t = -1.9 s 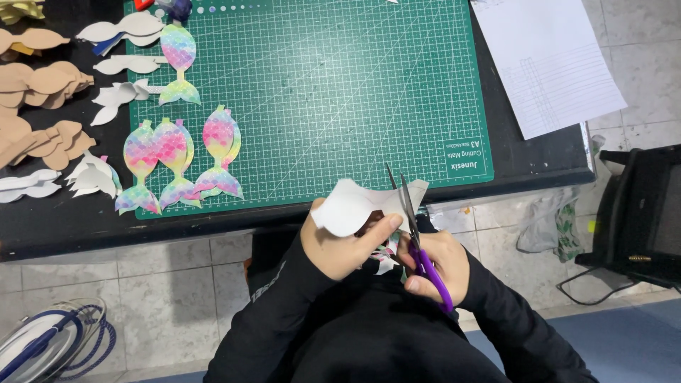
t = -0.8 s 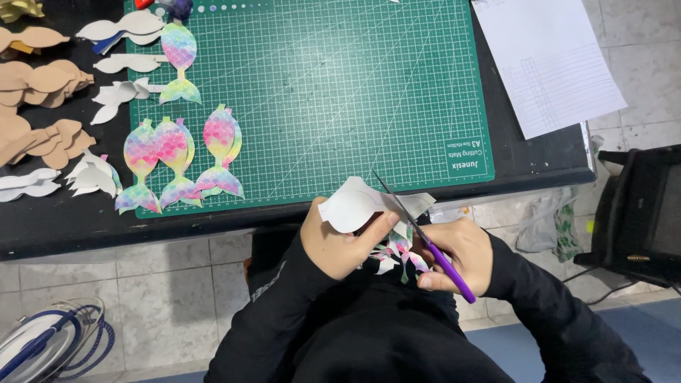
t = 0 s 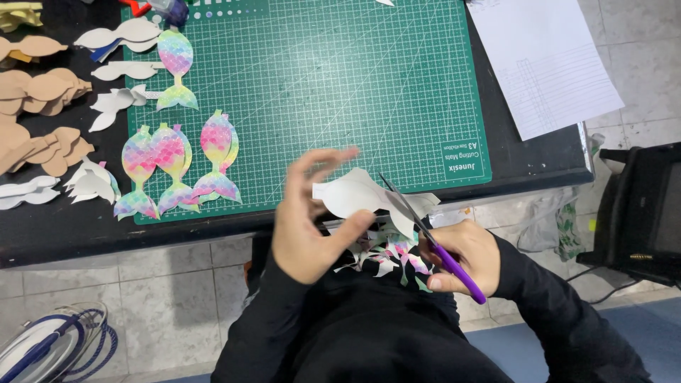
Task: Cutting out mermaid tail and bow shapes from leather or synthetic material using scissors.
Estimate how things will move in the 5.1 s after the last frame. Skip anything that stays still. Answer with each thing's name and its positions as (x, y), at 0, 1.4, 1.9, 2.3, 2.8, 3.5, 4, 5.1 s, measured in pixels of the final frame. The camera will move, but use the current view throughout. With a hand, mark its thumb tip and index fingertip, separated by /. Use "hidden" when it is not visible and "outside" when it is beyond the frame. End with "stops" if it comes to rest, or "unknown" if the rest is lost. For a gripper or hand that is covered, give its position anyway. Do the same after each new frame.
purple-handled scissors: (430, 237) (413, 230) (412, 235) (411, 233) (416, 236) (418, 241) (418, 241) (413, 236)
white-backed mermaid tail cutout: (370, 199) (401, 212) (399, 213) (397, 214) (398, 219) (396, 226) (400, 231) (408, 229)
left hand: (373, 216)/(335, 155) (402, 203)/(398, 215) (400, 204)/(394, 217) (398, 204)/(393, 224) (396, 208)/(389, 229) (395, 208)/(391, 227) (397, 212)/(396, 228) (408, 211)/(405, 228)
right hand: (421, 286)/(440, 266) (403, 278)/(387, 267) (400, 278)/(402, 270) (404, 277)/(402, 266) (406, 285)/(414, 271) (410, 294)/(418, 278) (407, 289)/(414, 275) (389, 278)/(396, 273)

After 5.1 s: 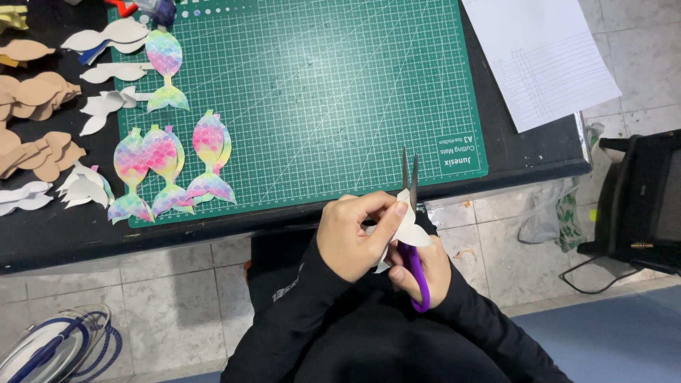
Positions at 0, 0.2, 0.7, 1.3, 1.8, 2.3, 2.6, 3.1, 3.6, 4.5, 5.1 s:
purple-handled scissors: (411, 231) (421, 230) (438, 212) (461, 197) (421, 228) (405, 232) (405, 232) (410, 236) (413, 235) stops
white-backed mermaid tail cutout: (404, 224) (406, 228) (394, 234) (388, 163) (371, 152) (375, 151) (376, 151) (381, 151) (388, 155) (390, 155) (396, 160)
left hand: (404, 206)/(402, 223) (406, 212)/(403, 227) (402, 249)/(392, 224) (400, 203)/(396, 202) (380, 189)/(378, 198) (384, 191)/(379, 196) (384, 193)/(378, 197) (386, 195)/(380, 201) (393, 195)/(381, 211) (391, 195)/(385, 208) (393, 198)/(394, 210)
right hand: (386, 274)/(394, 268) (400, 262)/(401, 273) (405, 237)/(408, 230) (416, 203)/(411, 206) (400, 261)/(390, 250) (386, 271)/(389, 259) (388, 272)/(393, 260) (392, 275)/(402, 267) (394, 276)/(404, 265) (399, 274)/(412, 266) (405, 275)/(415, 263)

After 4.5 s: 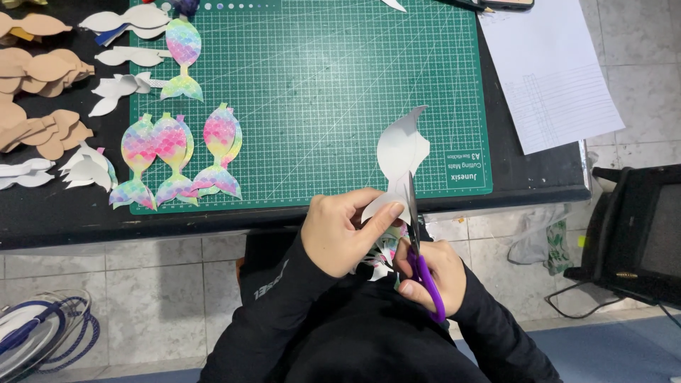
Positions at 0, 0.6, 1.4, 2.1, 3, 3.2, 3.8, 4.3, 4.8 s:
white-backed mermaid tail cutout: (400, 165) (407, 171) (418, 176) (423, 183) (427, 189) (427, 190) (423, 190) (411, 190) (405, 194)
left hand: (399, 206)/(390, 218) (401, 208)/(400, 220) (405, 210)/(403, 221) (402, 210)/(406, 217) (404, 215)/(405, 224) (405, 216)/(406, 223) (403, 204)/(402, 208) (401, 212)/(401, 219) (401, 213)/(401, 218)
right hand: (400, 285)/(411, 278) (405, 287)/(414, 275) (410, 286)/(419, 271) (410, 293)/(430, 276) (410, 286)/(433, 272) (409, 286)/(433, 274) (405, 285)/(425, 273) (392, 286)/(398, 269) (386, 284)/(397, 273)

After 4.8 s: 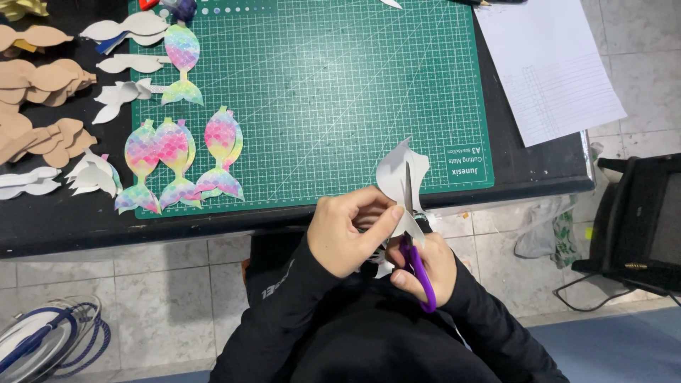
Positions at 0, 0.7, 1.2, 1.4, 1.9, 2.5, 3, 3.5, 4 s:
white-backed mermaid tail cutout: (401, 189) (404, 200) (403, 198) (402, 198) (407, 199) (408, 200) (406, 203) (403, 203) (404, 211)
right hand: (387, 280)/(399, 269) (389, 280)/(397, 264) (388, 277)/(399, 266) (388, 282)/(396, 269) (396, 273)/(385, 263) (399, 274)/(391, 264) (394, 273)/(388, 264) (396, 281)/(398, 273) (398, 280)/(401, 276)

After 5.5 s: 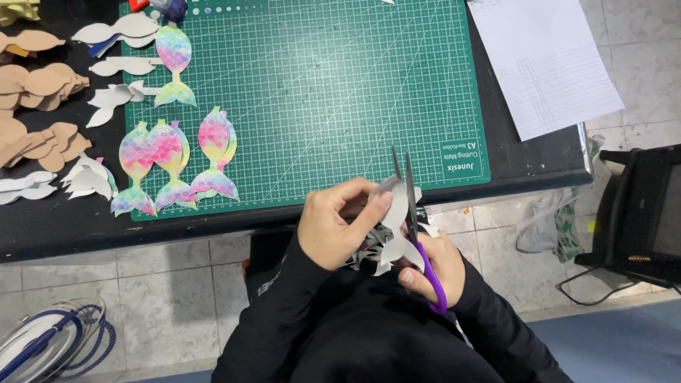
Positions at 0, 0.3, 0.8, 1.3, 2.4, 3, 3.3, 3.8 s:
white-backed mermaid tail cutout: (395, 215) (393, 215) (391, 217) (392, 218) (390, 229) stops
left hand: (390, 197)/(387, 209) (388, 189)/(384, 214) (388, 192)/(386, 213) (388, 189)/(391, 212) (393, 199)/(391, 224) (390, 195)/(393, 218) (395, 200)/(399, 223) (396, 201)/(397, 223)
right hand: (395, 276)/(405, 269) (394, 278)/(398, 258) (397, 276)/(402, 259) (398, 276)/(403, 262) (402, 282)/(412, 267) (405, 285)/(423, 273) (402, 286)/(414, 266) (407, 282)/(426, 268)

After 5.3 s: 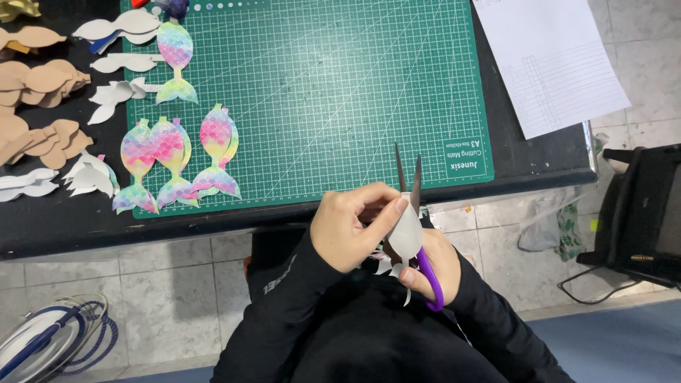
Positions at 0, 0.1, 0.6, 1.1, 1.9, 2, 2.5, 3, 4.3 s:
purple-handled scissors: (415, 229) (414, 229) (413, 229) (417, 233) (431, 228) (440, 225) (446, 139) (413, 143) (413, 143)
white-backed mermaid tail cutout: (405, 234) (405, 234) (405, 232) (372, 209) (366, 215) (365, 218) (314, 249) (320, 253) (344, 247)
left hand: (402, 199)/(405, 213) (402, 200)/(406, 212) (401, 200)/(406, 210) (388, 195)/(387, 200) (383, 200)/(381, 204) (382, 203)/(381, 205) (320, 237)/(319, 238) (323, 242)/(327, 238) (349, 237)/(333, 213)
right hand: (394, 271)/(394, 259) (394, 273)/(397, 262) (390, 266)/(396, 264) (401, 273)/(414, 260) (416, 264)/(440, 261) (420, 263)/(439, 255) (463, 174)/(463, 136) (453, 171)/(444, 194) (360, 232)/(351, 226)

